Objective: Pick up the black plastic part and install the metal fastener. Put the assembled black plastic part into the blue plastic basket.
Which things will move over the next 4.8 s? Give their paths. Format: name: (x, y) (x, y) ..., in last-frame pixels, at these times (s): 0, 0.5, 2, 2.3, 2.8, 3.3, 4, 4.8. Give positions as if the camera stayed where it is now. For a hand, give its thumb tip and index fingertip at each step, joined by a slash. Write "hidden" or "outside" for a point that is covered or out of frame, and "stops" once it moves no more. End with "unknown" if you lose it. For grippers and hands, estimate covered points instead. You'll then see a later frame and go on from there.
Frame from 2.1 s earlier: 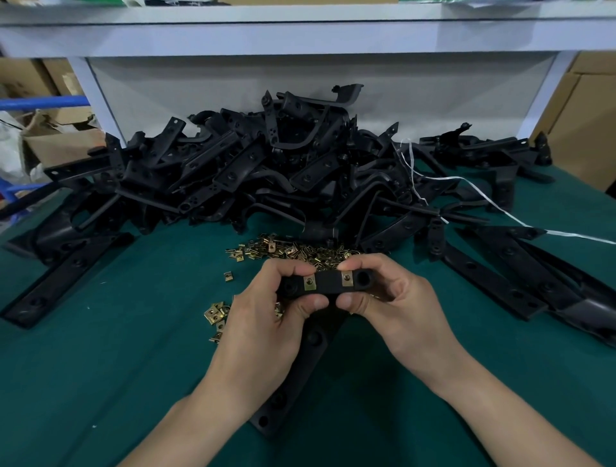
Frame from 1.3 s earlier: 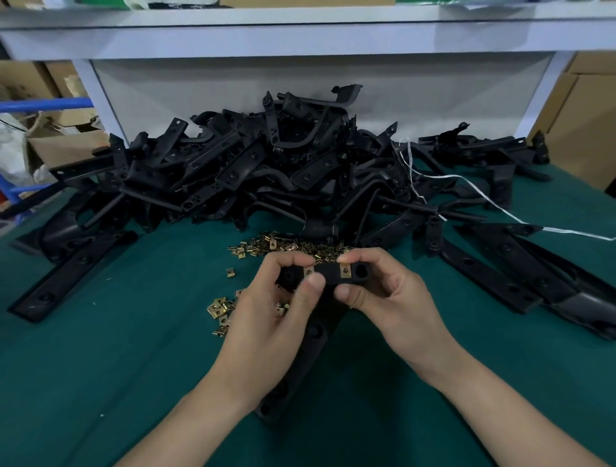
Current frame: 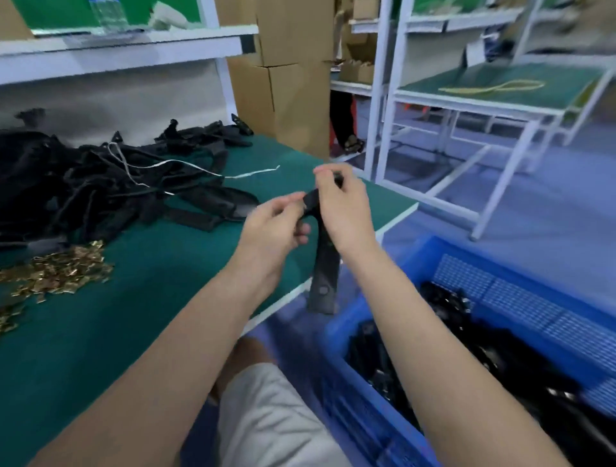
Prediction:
black plastic bracket: outside outside outside outside outside outside (47, 249) (88, 243)
left hand: (298, 204)/(308, 199) (320, 239)/(327, 236) outside outside outside outside outside (44, 268)/(7, 247)
right hand: (321, 171)/(314, 175) (316, 201)/(313, 189) (41, 261)/(34, 258) (65, 240)/(50, 236) (73, 237)/(56, 234) (76, 229)/(56, 221) (107, 200)/(88, 221) (91, 258)/(97, 236)

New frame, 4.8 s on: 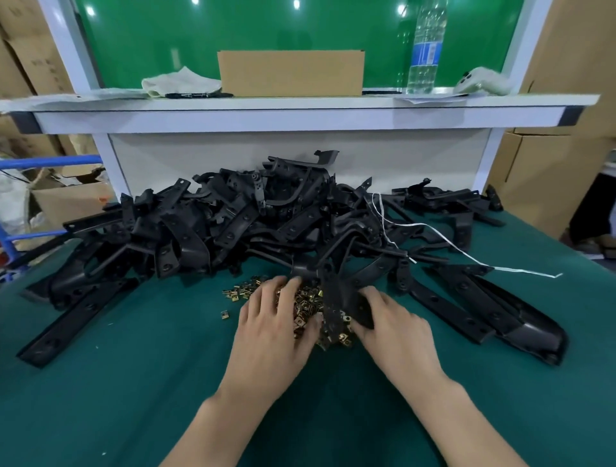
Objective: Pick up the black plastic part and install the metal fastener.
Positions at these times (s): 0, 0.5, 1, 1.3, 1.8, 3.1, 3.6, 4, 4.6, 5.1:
black plastic bracket: (348, 299) (352, 305) (352, 310) (354, 308) (354, 301) (360, 297) (356, 299) (360, 306) (357, 301) (360, 298)
brass clip fastener: hidden hidden hidden (295, 307) (298, 293) (310, 296) (330, 309) (308, 298) stops
left hand: (318, 317)/(296, 279) (315, 325)/(291, 289) (310, 327)/(301, 319) (299, 314)/(293, 313) (299, 294)/(303, 287) (303, 297)/(311, 288) (323, 312)/(329, 305) (300, 298)/(314, 288) (302, 293)/(307, 292) (308, 302)/(311, 289)
right hand: (346, 316)/(357, 293) (348, 317)/(356, 297) (347, 320)/(353, 304) (349, 319)/(354, 302) (341, 313)/(355, 296) (345, 308)/(358, 299) (335, 312)/(342, 318) (344, 314)/(350, 292) (347, 311)/(355, 285) (351, 309)/(360, 287)

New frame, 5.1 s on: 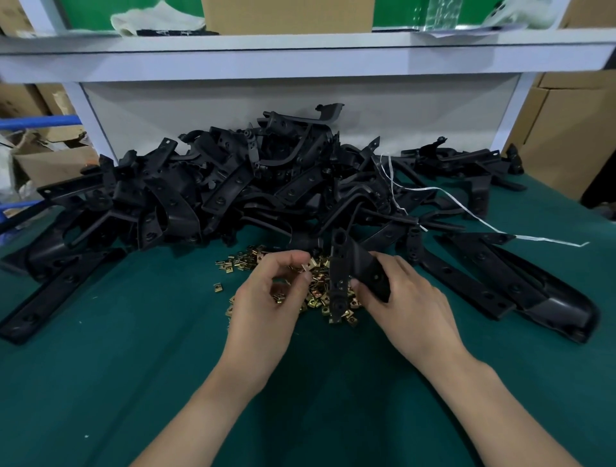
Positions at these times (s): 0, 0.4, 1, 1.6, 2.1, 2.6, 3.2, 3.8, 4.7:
black plastic bracket: (366, 270) (365, 269) (359, 273) (358, 277) (355, 279) (355, 280) (342, 282) (340, 287) (339, 288)
brass clip fastener: (308, 266) (313, 266) (311, 263) (312, 269) (310, 275) (314, 277) (297, 281) (299, 286) (300, 287)
left hand: (307, 274)/(310, 260) (302, 264)/(315, 263) (301, 262)/(313, 268) (304, 263)/(312, 275) (302, 272)/(308, 279) (305, 270)/(313, 280) (325, 278)/(316, 293) (318, 282)/(305, 314) (319, 287)/(296, 321)
right hand: (355, 281)/(365, 258) (354, 282)/(364, 259) (349, 288)/(356, 262) (347, 292)/(354, 261) (344, 295)/(350, 260) (346, 296)/(347, 267) (333, 303)/(341, 267) (332, 305)/(338, 269) (332, 304)/(336, 269)

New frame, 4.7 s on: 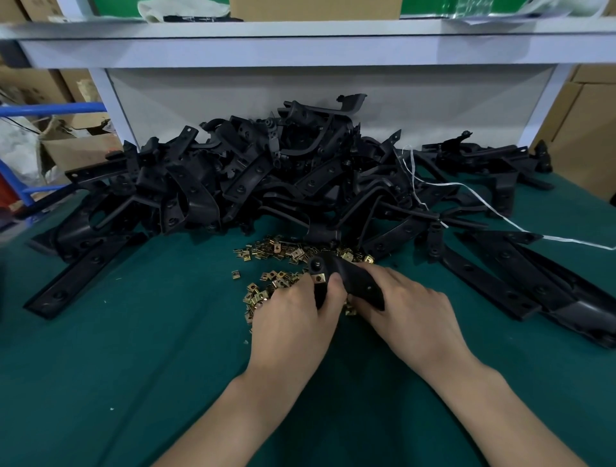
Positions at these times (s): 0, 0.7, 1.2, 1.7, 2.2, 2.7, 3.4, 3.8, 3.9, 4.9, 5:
black plastic bracket: (358, 281) (361, 280) (377, 267) (386, 262) (387, 262) stops
brass clip fastener: (319, 278) (321, 275) (341, 254) (358, 241) (359, 241) (363, 237) stops
brass clip fastener: hidden hidden hidden hidden hidden hidden (332, 257) (330, 263) (330, 263) (341, 271) (340, 268)
left hand: (339, 279)/(314, 312) (342, 279)/(315, 305) (332, 274)/(314, 282) (329, 298)/(315, 279) (311, 278)/(296, 278) (296, 276)/(295, 271) (324, 261)/(334, 258) (319, 258)/(326, 263) (319, 258)/(326, 262) (342, 279)/(350, 260) (341, 279)/(345, 258)
right hand: (350, 297)/(354, 262) (350, 295)/(355, 264) (365, 280)/(374, 256) (377, 273)/(389, 253) stops

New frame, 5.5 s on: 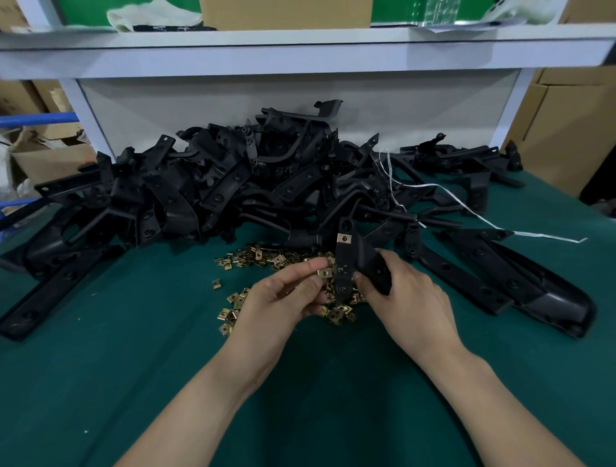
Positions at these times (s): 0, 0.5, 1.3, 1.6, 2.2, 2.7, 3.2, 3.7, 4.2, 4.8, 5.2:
black plastic bracket: (370, 263) (366, 265) (352, 271) (352, 271) (341, 284) (357, 321) (325, 321) (323, 321) (323, 326) stops
brass clip fastener: (344, 238) (337, 245) (318, 257) (318, 259) (300, 245) (337, 258) (345, 263) (350, 266) (356, 275) (355, 274) hidden
brass clip fastener: (324, 273) (324, 276) (311, 288) (309, 290) (285, 273) (313, 275) (310, 266) (316, 263) (323, 269) stops
left hand: (318, 278)/(329, 259) (318, 278)/(331, 263) (334, 284)/(340, 278) (335, 288)/(338, 282) (314, 272)/(315, 251) (335, 288)/(327, 253) (325, 281)/(325, 247) (326, 285)/(313, 261) (331, 290)/(318, 262) (332, 288)/(322, 261) (332, 288)/(325, 262)
right hand: (357, 275)/(370, 256) (354, 276)/(366, 253) (343, 283)/(355, 251) (343, 285)/(354, 252) (338, 277)/(336, 264) (336, 273)/(342, 247) (334, 278)/(343, 241) (341, 274)/(335, 253) (336, 279)/(323, 260) stops

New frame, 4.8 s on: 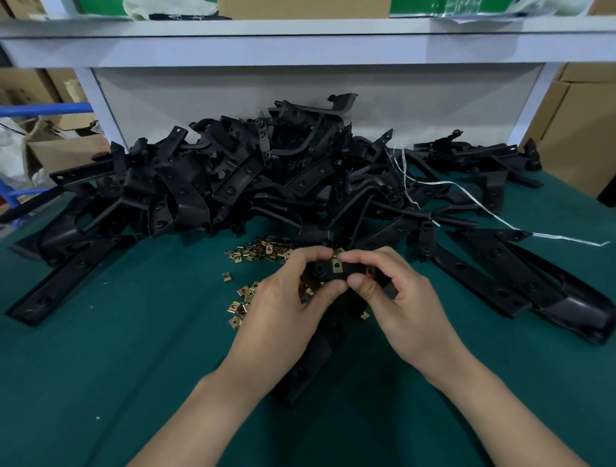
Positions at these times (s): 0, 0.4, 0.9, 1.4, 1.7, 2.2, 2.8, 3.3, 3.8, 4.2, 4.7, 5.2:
black plastic bracket: (333, 323) (334, 323) (333, 325) (332, 327) (332, 328) (335, 324) (351, 280) (366, 307) (357, 322) (360, 322) stops
brass clip fastener: (370, 272) hidden hidden hidden hidden hidden hidden (329, 259) (324, 264) (323, 268) (322, 271) (322, 274)
brass clip fastener: (337, 265) (337, 267) (337, 271) (337, 272) (337, 275) (334, 277) (348, 265) (360, 255) (358, 264) (356, 267) (353, 270) (352, 272)
left hand: (346, 285)/(336, 257) (346, 284)/(339, 258) (346, 285)/(337, 260) (343, 285)/(337, 262) (342, 288)/(338, 265) (333, 287)/(334, 267) (291, 243)/(308, 230) (310, 290)/(324, 254) (307, 293)/(325, 253) (308, 293)/(327, 261) (311, 295)/(334, 263) (309, 296)/(332, 268)
right hand: (349, 275)/(338, 256) (348, 276)/(335, 254) (347, 278)/(335, 258) (346, 278)/(334, 259) (345, 281)/(335, 264) (344, 282)/(335, 265) (381, 258)/(397, 239) (353, 275)/(360, 238) (349, 280)/(352, 251) (356, 281)/(350, 258) (346, 283)/(347, 262) (349, 285)/(344, 272)

